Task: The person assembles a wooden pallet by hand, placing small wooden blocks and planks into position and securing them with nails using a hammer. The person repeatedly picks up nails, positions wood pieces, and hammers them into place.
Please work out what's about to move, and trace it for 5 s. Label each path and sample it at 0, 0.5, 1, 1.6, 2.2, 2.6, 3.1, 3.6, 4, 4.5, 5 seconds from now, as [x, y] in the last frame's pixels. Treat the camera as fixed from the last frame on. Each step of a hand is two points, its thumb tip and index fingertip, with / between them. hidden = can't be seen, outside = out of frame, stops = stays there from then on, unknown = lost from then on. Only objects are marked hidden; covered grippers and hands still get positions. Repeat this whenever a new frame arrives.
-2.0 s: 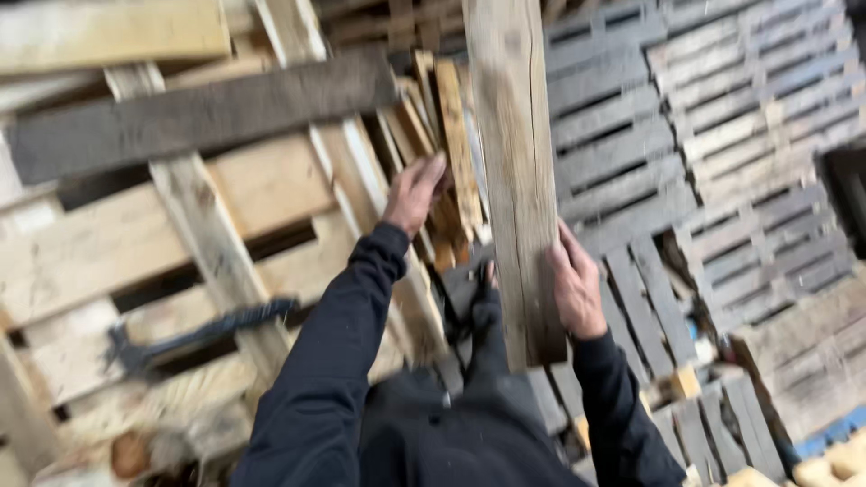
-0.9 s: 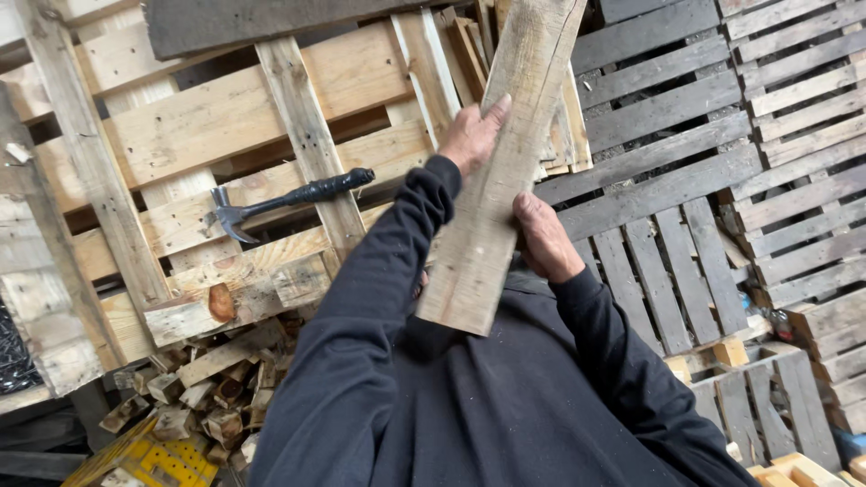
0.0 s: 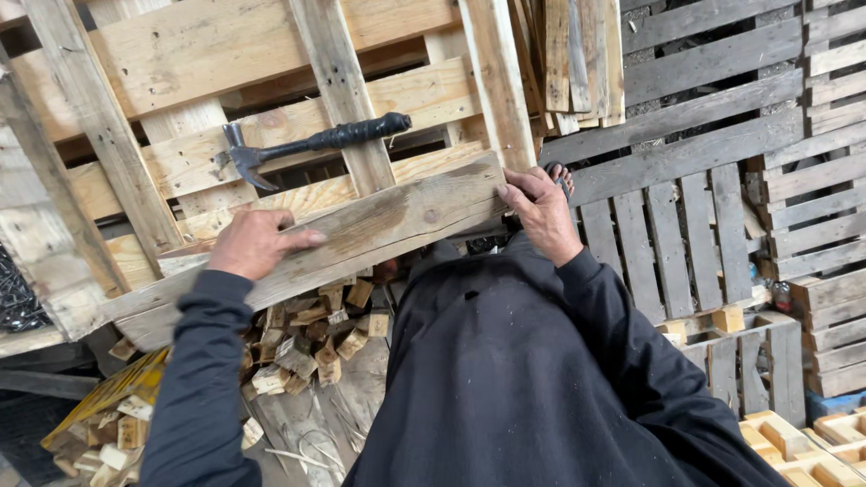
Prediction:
weathered grey-brown plank: [318, 250] [334, 240] [324, 240] [321, 244] [323, 234] [345, 202] stops
handful of dark nails: hidden hidden hidden hidden hidden hidden hidden hidden [3, 191] outside [16, 252]
left hand: [318, 241]/[288, 232] [443, 264]/[409, 179] [474, 236]/[455, 162] [473, 248]/[464, 174] [477, 242]/[464, 165] [440, 278]/[411, 252] [163, 262]/[150, 258] [19, 266]/[5, 266] outside outside outside
right hand: [502, 189]/[504, 172] [519, 214]/[516, 177] [490, 214]/[484, 166] [494, 226]/[485, 180] [492, 222]/[488, 172] [531, 198]/[542, 152] [281, 284]/[257, 282] [20, 199]/outside [1, 196]/[5, 190] outside outside

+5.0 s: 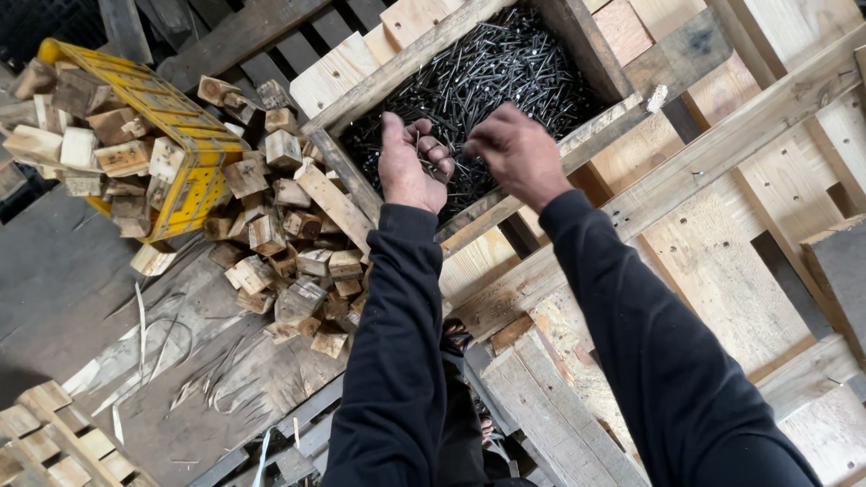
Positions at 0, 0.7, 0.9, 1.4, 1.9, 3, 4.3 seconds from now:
weathered grey-brown plank: [568, 422] [568, 422] [568, 422] [568, 422] [568, 422] [568, 422] outside
claw hammer with black handle: [664, 420] [664, 420] [664, 420] [664, 420] [664, 420] [693, 444] outside
handful of dark nails: [428, 152] [510, 200] [586, 265] [640, 466] outside outside outside
left hand: [387, 116]/[422, 128] [459, 144]/[485, 162] [539, 198]/[571, 227] [635, 402]/[645, 436] outside outside outside
right hand: [469, 143]/[475, 144] [531, 216]/[542, 200] [593, 273]/[597, 268] outside outside [677, 470]/[694, 472] outside

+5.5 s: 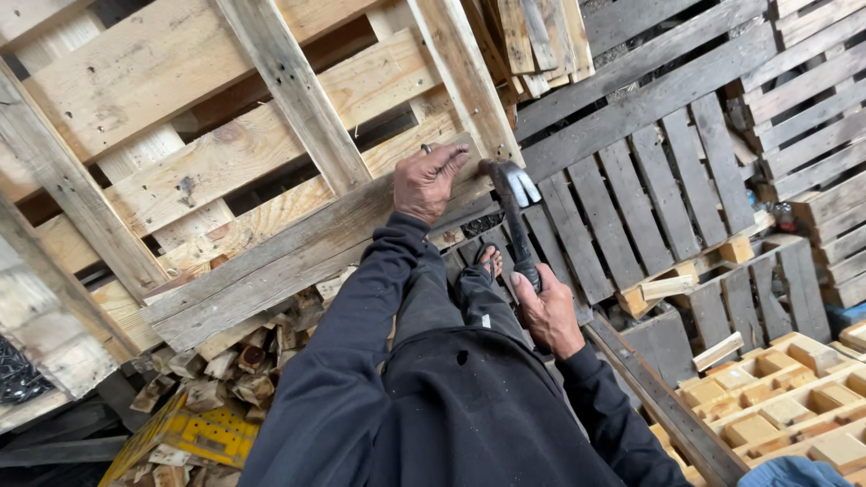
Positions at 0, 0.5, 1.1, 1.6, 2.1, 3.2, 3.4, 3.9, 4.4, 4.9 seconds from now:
claw hammer with black handle: [517, 227] [532, 218] [653, 282] [616, 208] [516, 209] [505, 216] [509, 225] [511, 238] [500, 248] [503, 236]
handful of dark nails: [444, 162] [456, 163] [406, 133] [405, 134] [406, 130] [405, 214] [408, 194] [430, 184] [433, 194] hidden
left hand: [465, 160]/[462, 148] [472, 163]/[475, 154] [407, 129]/[406, 119] [406, 129]/[405, 119] [410, 121]/[409, 114] [381, 191]/[397, 193] [415, 181]/[421, 188] [445, 185]/[442, 175] [448, 188]/[449, 179] [385, 138]/[386, 143]
right hand: [515, 277]/[522, 281] [532, 279]/[540, 276] [548, 291]/[552, 277] [549, 259]/[551, 252] [552, 249]/[554, 243] [515, 259]/[521, 267] [511, 265]/[517, 269] [510, 272]/[517, 276] [512, 287]/[523, 292] [522, 273]/[530, 277]

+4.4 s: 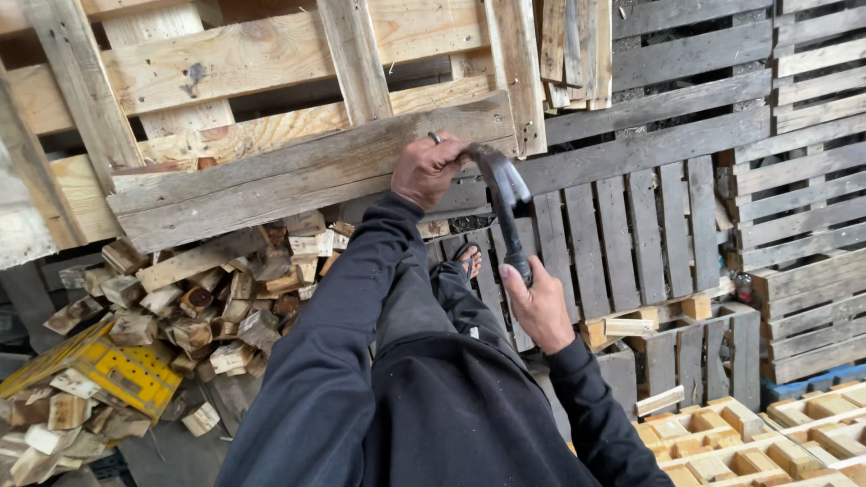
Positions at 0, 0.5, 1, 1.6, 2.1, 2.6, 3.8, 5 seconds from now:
claw hammer with black handle: [509, 227] [518, 215] [530, 104] [519, 127] [523, 124] [527, 207] [607, 230] [386, 40]
handful of dark nails: [453, 160] hidden hidden hidden hidden [397, 117] hidden hidden
left hand: [470, 157]/[473, 148] [420, 91]/[419, 97] [464, 177]/[437, 149] [464, 173]/[435, 153] [460, 175]/[433, 151] [407, 112]/[395, 101] [397, 100]/[396, 87] [168, 230]/[160, 223]
right hand: [509, 272]/[517, 280] [522, 260]/[526, 267] [534, 129]/[541, 157] [518, 124]/[537, 160] [524, 126]/[542, 163] [521, 255]/[525, 258] [550, 254]/[548, 248] [402, 69]/[411, 40]

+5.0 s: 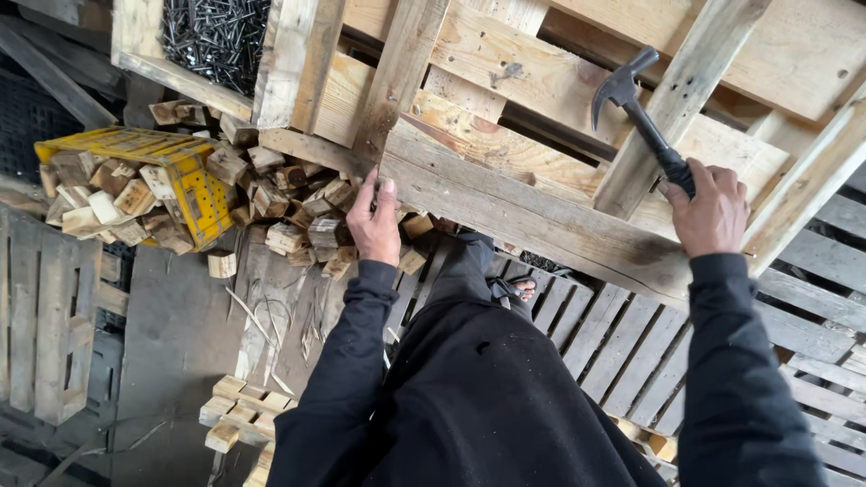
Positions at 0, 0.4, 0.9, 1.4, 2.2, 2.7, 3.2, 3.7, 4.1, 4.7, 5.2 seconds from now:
weathered grey-brown plank: [534, 221] [555, 217] [546, 207] [566, 209] [559, 220] stops
claw hammer with black handle: [652, 135] [679, 158] [679, 158] [679, 158] [679, 158] [679, 158] [679, 158] [664, 128] [687, 112] [585, 371] [567, 320]
handful of dark nails: hidden hidden hidden hidden hidden hidden [489, 200] [508, 272] [515, 264] [514, 287] [574, 214]
left hand: [388, 183]/[379, 166] [405, 170]/[378, 150] [524, 229]/[545, 163] [527, 223]/[540, 151] [524, 246]/[547, 169] [520, 252]/[545, 173] [509, 213]/[506, 197] [505, 252]/[518, 244] [523, 256]/[533, 251] [514, 272]/[514, 271] [584, 229]/[586, 220]
right hand: [663, 184]/[690, 167] [547, 306]/[551, 292] [551, 266]/[586, 237] [539, 221]/[569, 175] [547, 237]/[583, 193] [549, 243]/[578, 194] [540, 276]/[578, 234] [686, 189]/[712, 167] [711, 171]/[728, 153] [538, 406]/[549, 400] [531, 368]/[529, 370]

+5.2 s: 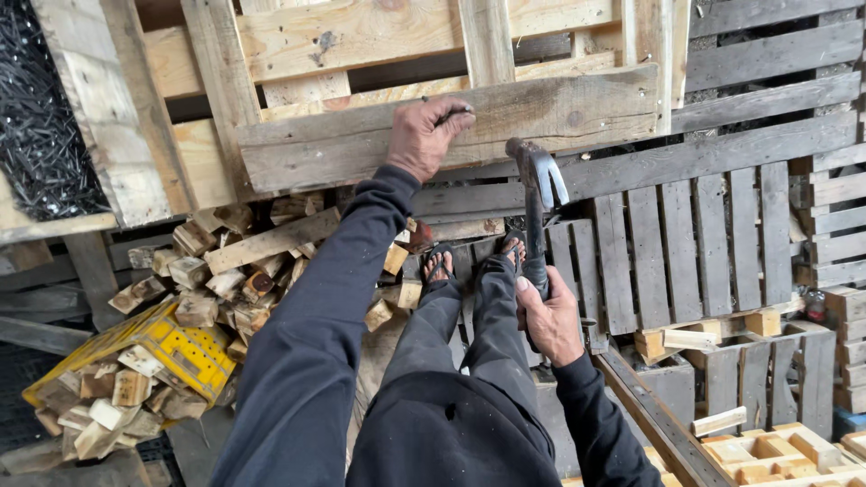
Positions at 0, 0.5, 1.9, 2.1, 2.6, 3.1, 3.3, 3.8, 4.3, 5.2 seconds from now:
claw hammer with black handle: [534, 223] [533, 207] [658, 335] [539, 162] [524, 162] [511, 178] [509, 188] [530, 197] [516, 214] [473, 230]
handful of dark nails: [453, 114] [461, 130] [415, 70] [418, 65] [415, 65] [424, 71] [418, 77] [408, 132] [408, 138] [436, 152]
left hand: [471, 120]/[468, 112] [475, 138]/[477, 123] [416, 62]/[420, 73] [418, 64]/[420, 65] [419, 64]/[418, 65] [433, 62]/[421, 68] [434, 65]/[422, 67] [422, 137]/[409, 135] [438, 138]/[431, 133] [457, 152]/[454, 143]
right hand: [521, 283]/[524, 287] [527, 274]/[531, 278] [624, 278]/[589, 261] [576, 230]/[569, 244] [570, 229]/[566, 239] [539, 238]/[544, 250] [531, 234]/[536, 246] [531, 238]/[535, 249] [521, 252]/[522, 259] [505, 271]/[509, 279]

